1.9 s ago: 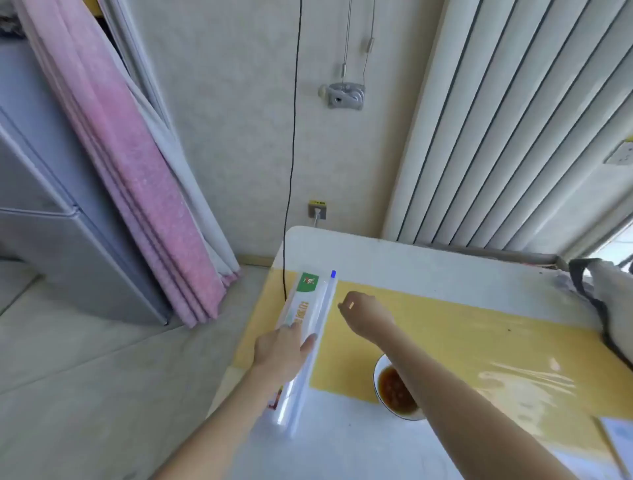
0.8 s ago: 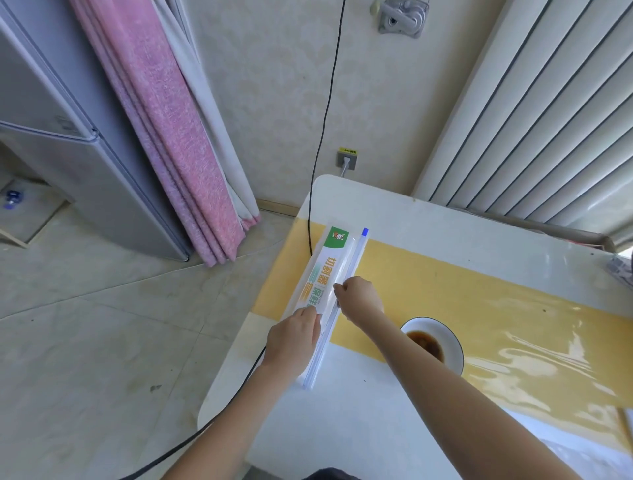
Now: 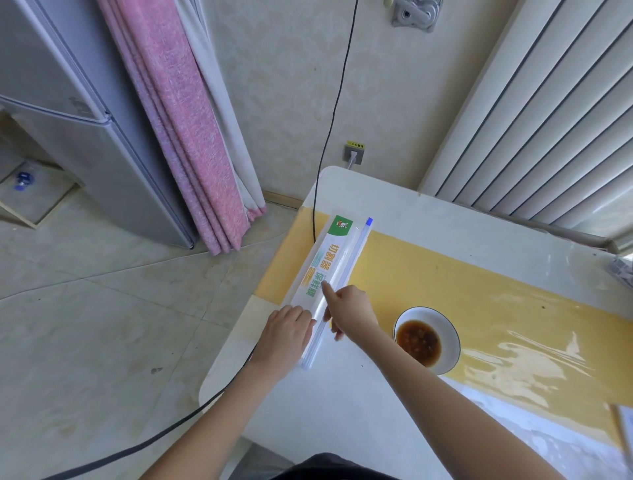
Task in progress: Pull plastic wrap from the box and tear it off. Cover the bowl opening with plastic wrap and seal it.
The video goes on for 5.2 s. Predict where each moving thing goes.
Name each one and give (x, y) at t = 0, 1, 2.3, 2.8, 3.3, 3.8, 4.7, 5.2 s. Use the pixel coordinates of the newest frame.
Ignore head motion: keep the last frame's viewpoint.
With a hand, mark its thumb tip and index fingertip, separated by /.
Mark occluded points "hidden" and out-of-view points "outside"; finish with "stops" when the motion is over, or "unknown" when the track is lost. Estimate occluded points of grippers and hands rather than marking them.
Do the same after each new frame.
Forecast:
sheet of clear plastic wrap: hidden hidden (331, 228) (350, 205) (357, 193) (390, 195) (587, 315) (585, 344)
left hand: (309, 316)/(302, 330) (308, 314)/(300, 332) (294, 166)/(279, 191) (293, 66)/(259, 126) (332, 37)/(293, 92) (394, 56)/(359, 114) outside outside
right hand: (325, 282)/(327, 321) (345, 253)/(342, 263) (398, 83)/(407, 107) outside/(465, 7) outside outside/(504, 8) outside (593, 295)/(585, 296)

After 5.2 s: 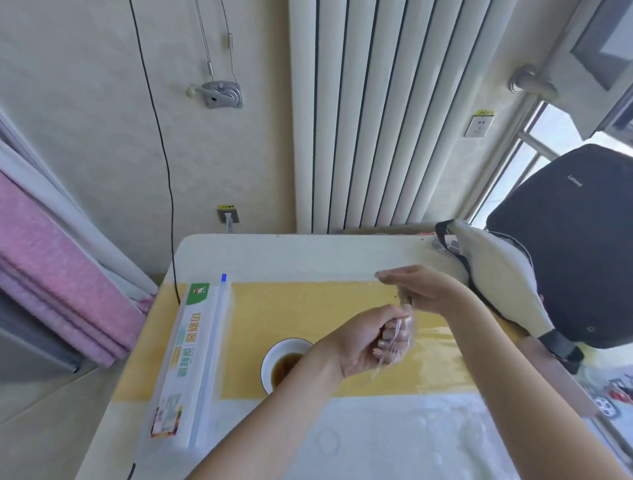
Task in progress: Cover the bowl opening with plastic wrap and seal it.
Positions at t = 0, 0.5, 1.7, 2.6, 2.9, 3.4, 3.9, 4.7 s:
sheet of clear plastic wrap: (371, 322) (343, 326) (317, 347) (305, 365) (305, 365) (305, 365) (287, 354) (288, 358)
left hand: (410, 309)/(392, 326) (412, 324)/(394, 340) (406, 371)/(394, 379) (369, 402)/(367, 418) (360, 412)/(364, 405) (354, 420)/(368, 397) (331, 381)/(334, 373) (325, 397)/(314, 341)
right hand: (376, 279)/(377, 281) (387, 271)/(380, 276) (380, 301)/(381, 310) (363, 318)/(365, 324) (362, 324)/(374, 323) (376, 336)/(382, 331) (349, 334)/(339, 324) (320, 362)/(324, 342)

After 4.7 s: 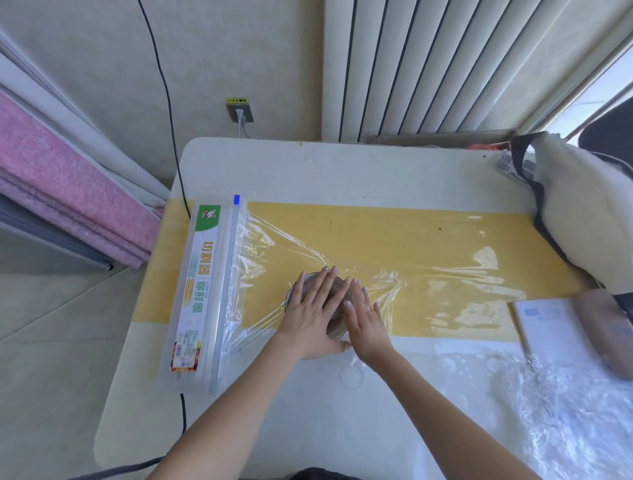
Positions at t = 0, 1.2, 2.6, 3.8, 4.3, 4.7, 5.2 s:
white bowl of brown soup: (319, 307) (324, 304) (309, 286) (310, 300) (321, 302) (319, 312) (316, 306)
left hand: (352, 342)/(342, 280) (326, 340)/(367, 275) (326, 324)/(349, 249) (317, 341)/(348, 268) (323, 343)/(359, 269) (324, 351)/(364, 279) (324, 343)/(356, 269)
right hand: (347, 303)/(352, 280) (366, 272)/(357, 259) (312, 321)/(307, 324) (329, 305)/(326, 303) (337, 289)/(327, 280) unknown

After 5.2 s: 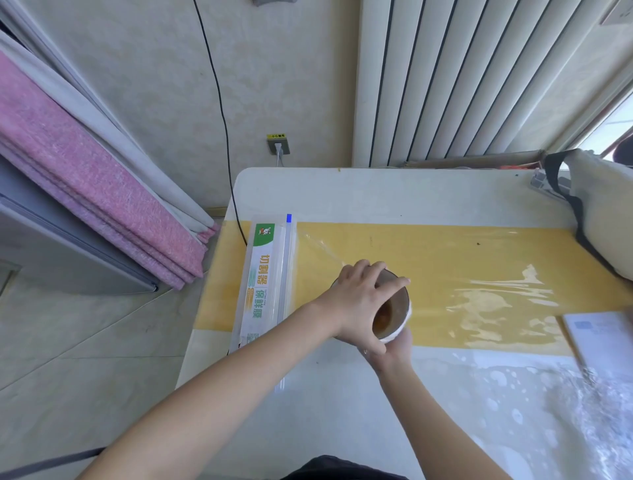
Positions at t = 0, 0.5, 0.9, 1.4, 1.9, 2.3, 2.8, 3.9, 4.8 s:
white bowl of brown soup: (371, 308) (355, 296) (357, 296) (366, 308) (369, 310) (369, 308) (362, 305) (351, 301) (360, 292)
sheet of clear plastic wrap: (359, 305) (347, 295) (351, 296) (356, 304) (359, 306) (359, 305) (353, 301) (344, 298) (354, 293)
left hand: (379, 344)/(405, 275) (364, 335)/(389, 268) (362, 337)/(390, 269) (367, 349)/(404, 285) (367, 352)/(406, 285) (366, 351)/(406, 284) (366, 347)/(401, 282) (361, 343)/(388, 271) (331, 240)/(346, 267)
right hand: (383, 309)/(372, 291) (386, 319)/(391, 303) (414, 335)/(423, 325) unknown

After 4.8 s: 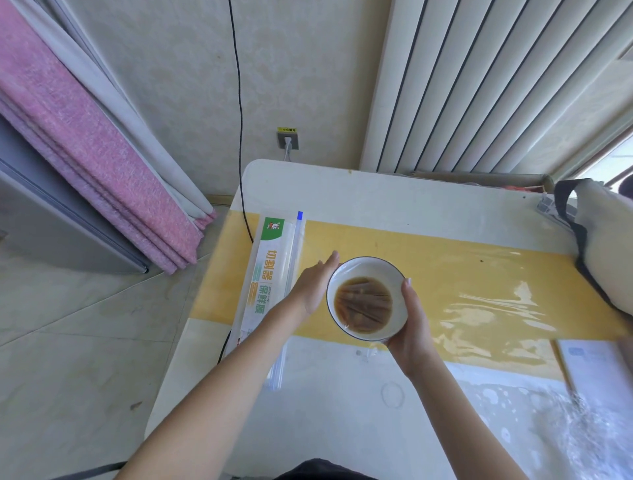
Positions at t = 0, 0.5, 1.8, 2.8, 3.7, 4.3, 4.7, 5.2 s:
white bowl of brown soup: (368, 299) (351, 288) (361, 301) (356, 294) (368, 299) (372, 308) stops
sheet of clear plastic wrap: (361, 299) (347, 290) (356, 303) (350, 298) (355, 303) (359, 310) stops
left hand: (346, 244)/(354, 271) (317, 250)/(333, 263) (365, 347)/(328, 277) (348, 328)/(311, 284) (337, 371)/(342, 328) (339, 376)/(346, 361) (361, 343)/(344, 345) (360, 346)/(314, 314)
right hand: (404, 280)/(367, 282) (384, 269)/(348, 273) (383, 292)/(363, 290) (376, 297)/(362, 290) (386, 304)/(375, 298) (388, 312)/(376, 303) (390, 315)/(373, 313) (391, 316)/(375, 309)

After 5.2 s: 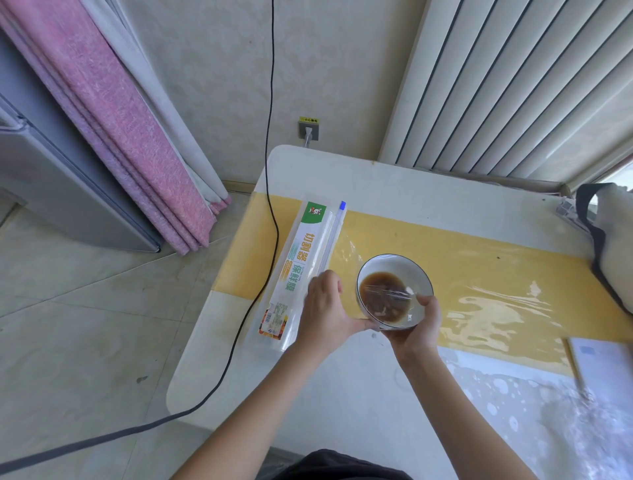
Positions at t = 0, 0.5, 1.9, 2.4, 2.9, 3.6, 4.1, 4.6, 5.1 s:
white bowl of brown soup: (395, 292) (390, 295) (395, 298) (394, 298) (393, 297) (403, 306) (411, 309) (430, 315) (431, 314)
sheet of clear plastic wrap: (383, 291) (383, 295) (371, 291) (369, 290) (368, 289) (378, 297) (391, 302) (418, 309) (424, 309)
left hand: (384, 322)/(340, 289) (388, 337)/(364, 260) (344, 260)/(347, 235) (346, 206)/(349, 187) (339, 222)/(344, 207) (311, 304)/(322, 284) (294, 351)/(309, 326) (293, 359)/(306, 332) (379, 279)/(387, 260)
right hand: (413, 297)/(397, 290) (414, 295)/(399, 288) (411, 300)/(400, 294) (411, 301)/(401, 293) (410, 300)/(399, 294) (422, 309)/(411, 300) (429, 313)/(416, 305) (451, 323)/(433, 308) (456, 318)/(435, 308)

